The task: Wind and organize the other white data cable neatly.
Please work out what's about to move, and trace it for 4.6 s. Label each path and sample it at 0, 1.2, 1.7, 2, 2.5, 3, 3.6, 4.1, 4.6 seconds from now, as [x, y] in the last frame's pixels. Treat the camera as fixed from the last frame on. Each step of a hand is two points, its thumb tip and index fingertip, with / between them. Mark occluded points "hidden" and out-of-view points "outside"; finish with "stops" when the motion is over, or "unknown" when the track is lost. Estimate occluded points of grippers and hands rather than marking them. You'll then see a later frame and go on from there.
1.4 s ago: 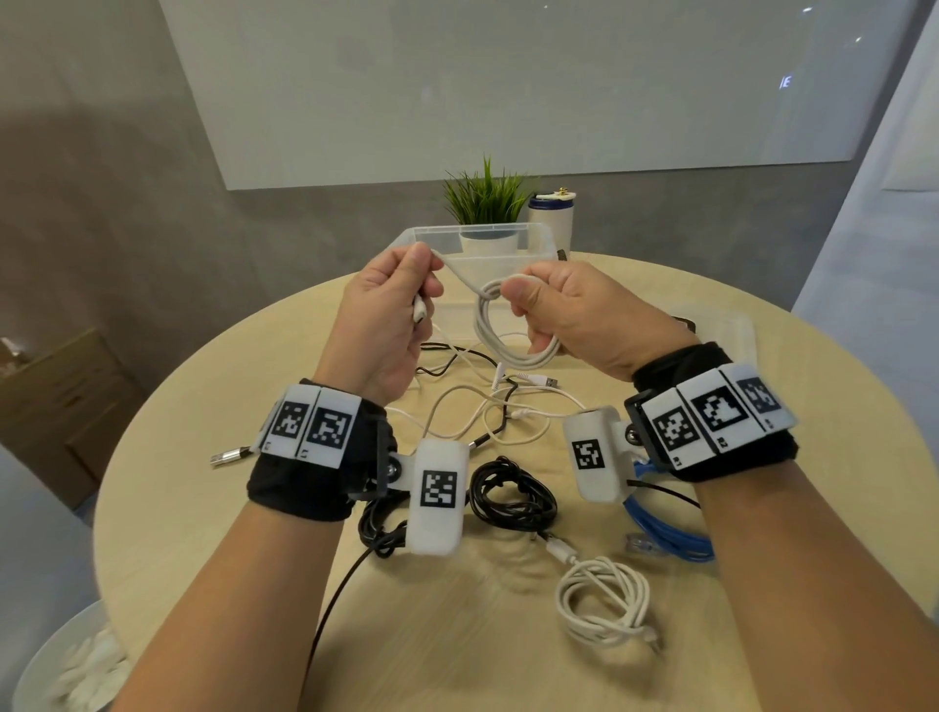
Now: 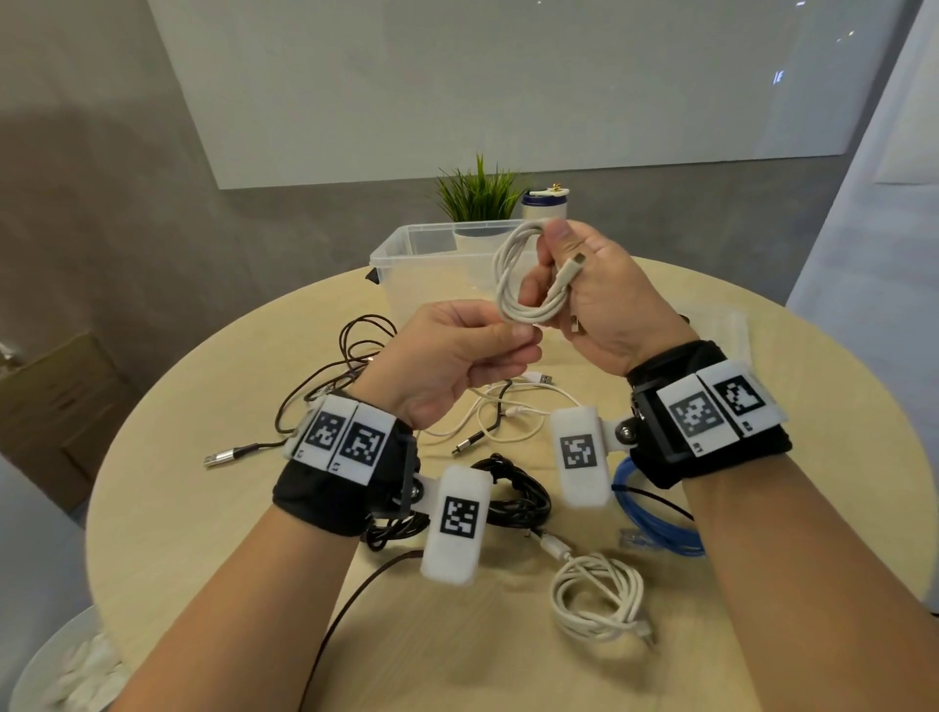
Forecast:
white USB data cable: [531, 275] [496, 319] [485, 325] [472, 326] [471, 310] [493, 318] [490, 327] stops
left hand: [526, 339]/[532, 335] [459, 287]/[470, 312] [463, 268]/[472, 310] [455, 271]/[470, 315] [437, 261]/[448, 303] [470, 291]/[480, 293] stops
right hand: [550, 218]/[534, 251] [500, 292]/[486, 291] [499, 298]/[493, 283] [484, 303]/[471, 297] [516, 266]/[487, 246] [533, 258]/[525, 238] [503, 284]/[495, 270] [485, 302]/[478, 285] [486, 291]/[477, 288]

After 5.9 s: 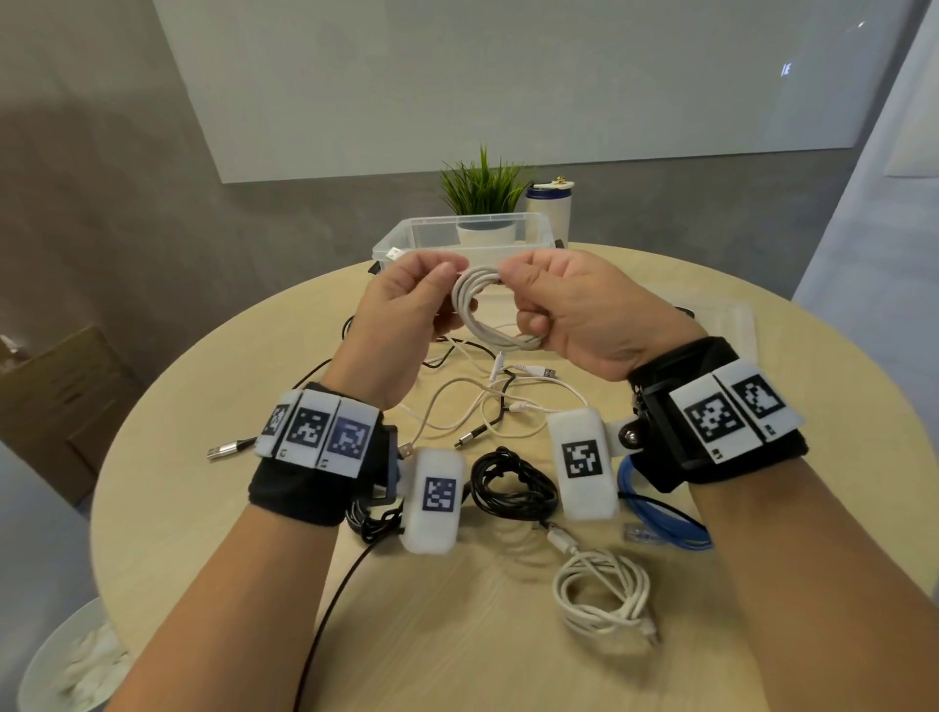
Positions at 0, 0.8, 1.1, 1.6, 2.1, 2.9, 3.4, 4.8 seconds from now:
white USB data cable: [496, 308] [523, 287] [524, 291] [509, 307] [495, 316] [514, 313] [497, 337] [504, 341]
left hand: [452, 265]/[465, 263] [419, 240]/[463, 234] [490, 295]/[495, 290] [507, 307]/[472, 314] [508, 297]/[459, 302] [481, 280]/[492, 297] [480, 307]/[493, 304] [476, 288]/[492, 308]
right hand: [502, 266]/[489, 281] [539, 244]/[519, 261] [535, 246]/[512, 251] [505, 264]/[485, 269] [493, 274]/[472, 282] [512, 272]/[490, 278] [493, 295]/[472, 302] [475, 287]/[484, 316]

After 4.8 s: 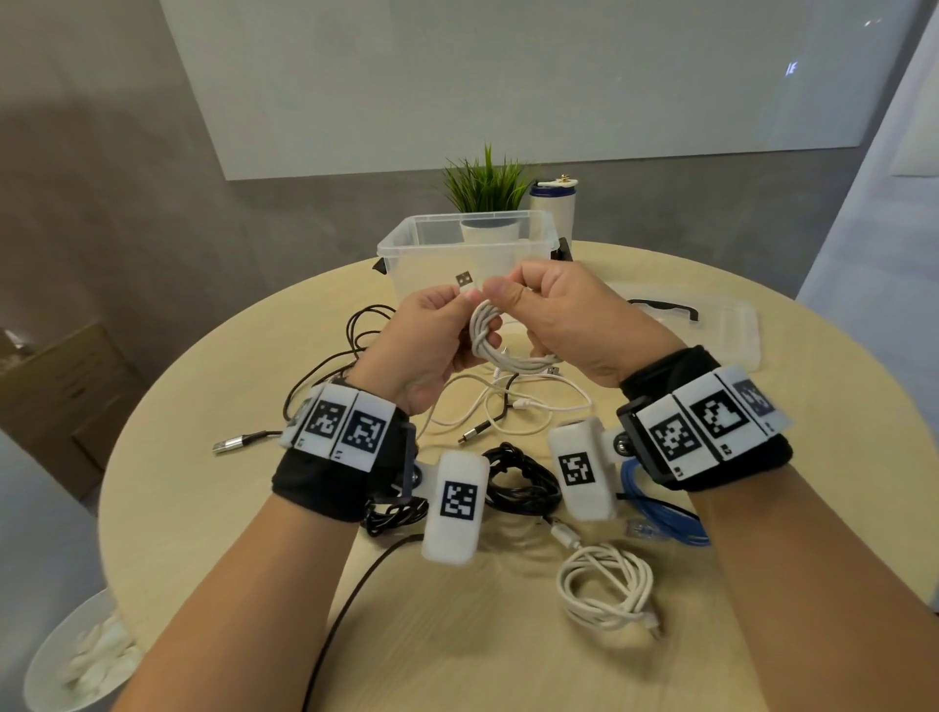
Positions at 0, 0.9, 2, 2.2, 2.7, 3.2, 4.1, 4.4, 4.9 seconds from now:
white USB data cable: [509, 336] [514, 315] [516, 328] [516, 332] [518, 331] [516, 326] [509, 319] [511, 319] [498, 318]
left hand: [482, 284]/[498, 304] [455, 268]/[476, 270] [500, 297]/[498, 294] [495, 307]/[494, 304] [502, 315]/[500, 311] [499, 298]/[492, 300] [489, 289]/[470, 295] [501, 305]/[495, 298] [477, 296]/[477, 309]
right hand: [481, 283]/[490, 311] [517, 281]/[514, 282] [529, 288]/[506, 286] [533, 295]/[504, 291] [534, 299]/[507, 291] [527, 292]/[500, 289] [515, 281]/[496, 289] [515, 282]/[498, 288] [508, 289]/[504, 284]

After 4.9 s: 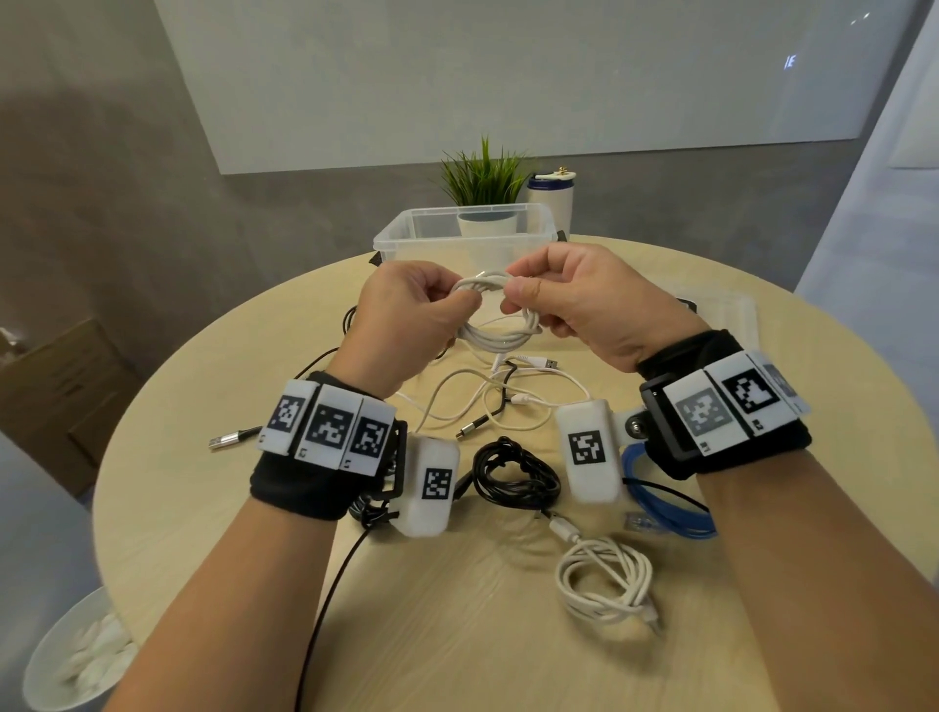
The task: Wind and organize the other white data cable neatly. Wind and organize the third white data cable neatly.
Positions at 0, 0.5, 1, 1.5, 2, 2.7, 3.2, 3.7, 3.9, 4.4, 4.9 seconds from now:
white USB data cable: [496, 311] [493, 318] [517, 353] [583, 442] [564, 435] stops
off-white USB data cable: [469, 380] [469, 380] [469, 380] [466, 389] [468, 306] [474, 295] [490, 246] [485, 203] [480, 204] [450, 228] [521, 264]
left hand: [475, 289]/[474, 303] [472, 293]/[470, 322] [485, 342]/[485, 361] [469, 355]/[460, 372] [454, 214]/[468, 237] [443, 232]/[454, 253] [426, 155]/[448, 172] [369, 99]/[404, 112] [359, 99]/[394, 113] [370, 180]/[402, 210] [461, 313]/[471, 328]
right hand: [506, 281]/[502, 277] [502, 301]/[500, 286] [523, 331]/[518, 328] [582, 416]/[572, 412] [553, 360]/[557, 349] [548, 256]/[542, 263] [521, 336]/[510, 320] [471, 342]/[475, 320] [473, 322]/[477, 319] [511, 210]/[505, 238] [629, 86]/[604, 140]

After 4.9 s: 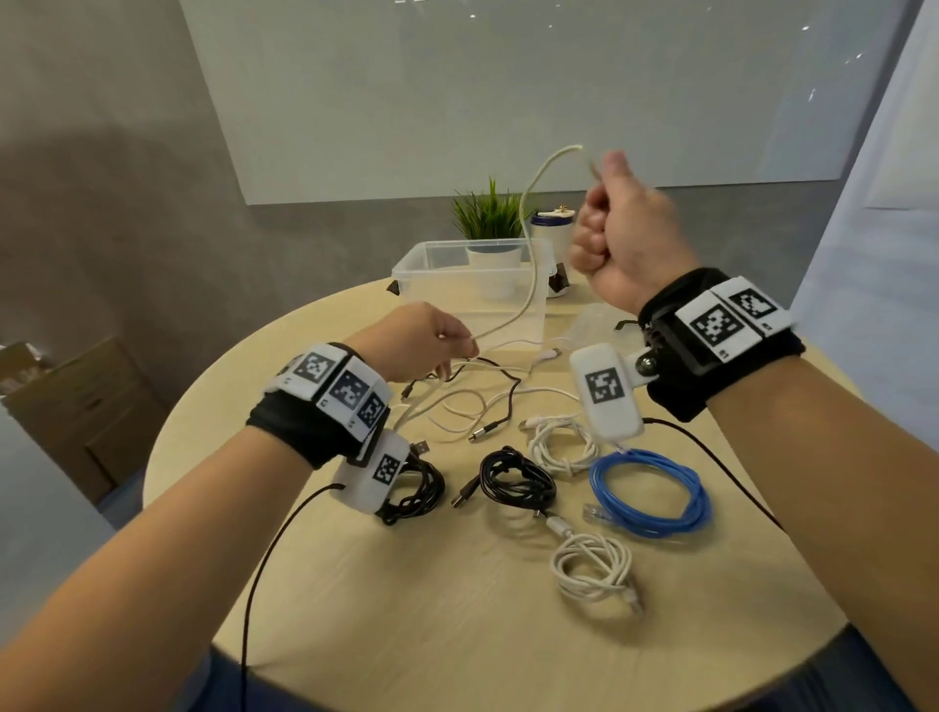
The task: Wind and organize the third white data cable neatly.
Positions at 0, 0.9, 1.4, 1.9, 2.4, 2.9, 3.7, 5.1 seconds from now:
off-white USB data cable: [522, 301] [469, 234] [517, 298] [503, 309] [486, 298] [523, 330] [512, 304] [523, 278]
left hand: [471, 338]/[479, 351] [427, 203]/[439, 214] [489, 285]/[518, 280] [486, 334]/[454, 350] [461, 328]/[466, 339] [467, 393]/[473, 407] [474, 241]/[480, 252] [491, 324]/[487, 333]
right hand: [612, 156]/[592, 199] [528, 255]/[537, 314] [518, 242]/[524, 304] [567, 271]/[552, 282] [587, 218]/[596, 259] [632, 212]/[610, 219] [513, 272]/[532, 320] [567, 208]/[566, 248]

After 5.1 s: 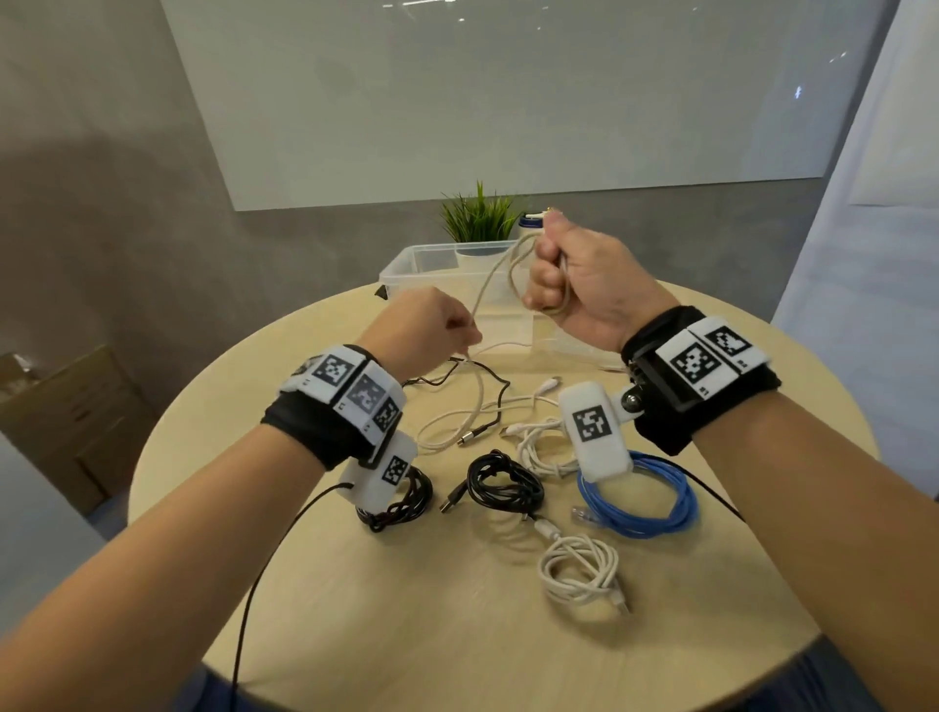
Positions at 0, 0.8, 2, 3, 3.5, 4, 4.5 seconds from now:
off-white USB data cable: [506, 282] [515, 302] [530, 278] [505, 315] [500, 328] [496, 318] [499, 318]
left hand: [477, 328]/[473, 337] [493, 269]/[496, 290] [518, 332]/[517, 349] [492, 283]/[487, 314] [478, 289]/[479, 329] [458, 281]/[483, 320] [474, 335]/[474, 345]
right hand: [548, 211]/[547, 251] [525, 262]/[513, 298] [519, 258]/[514, 281] [513, 285]/[517, 316] [503, 292]/[496, 311] [506, 283]/[504, 311] [507, 280]/[504, 307]

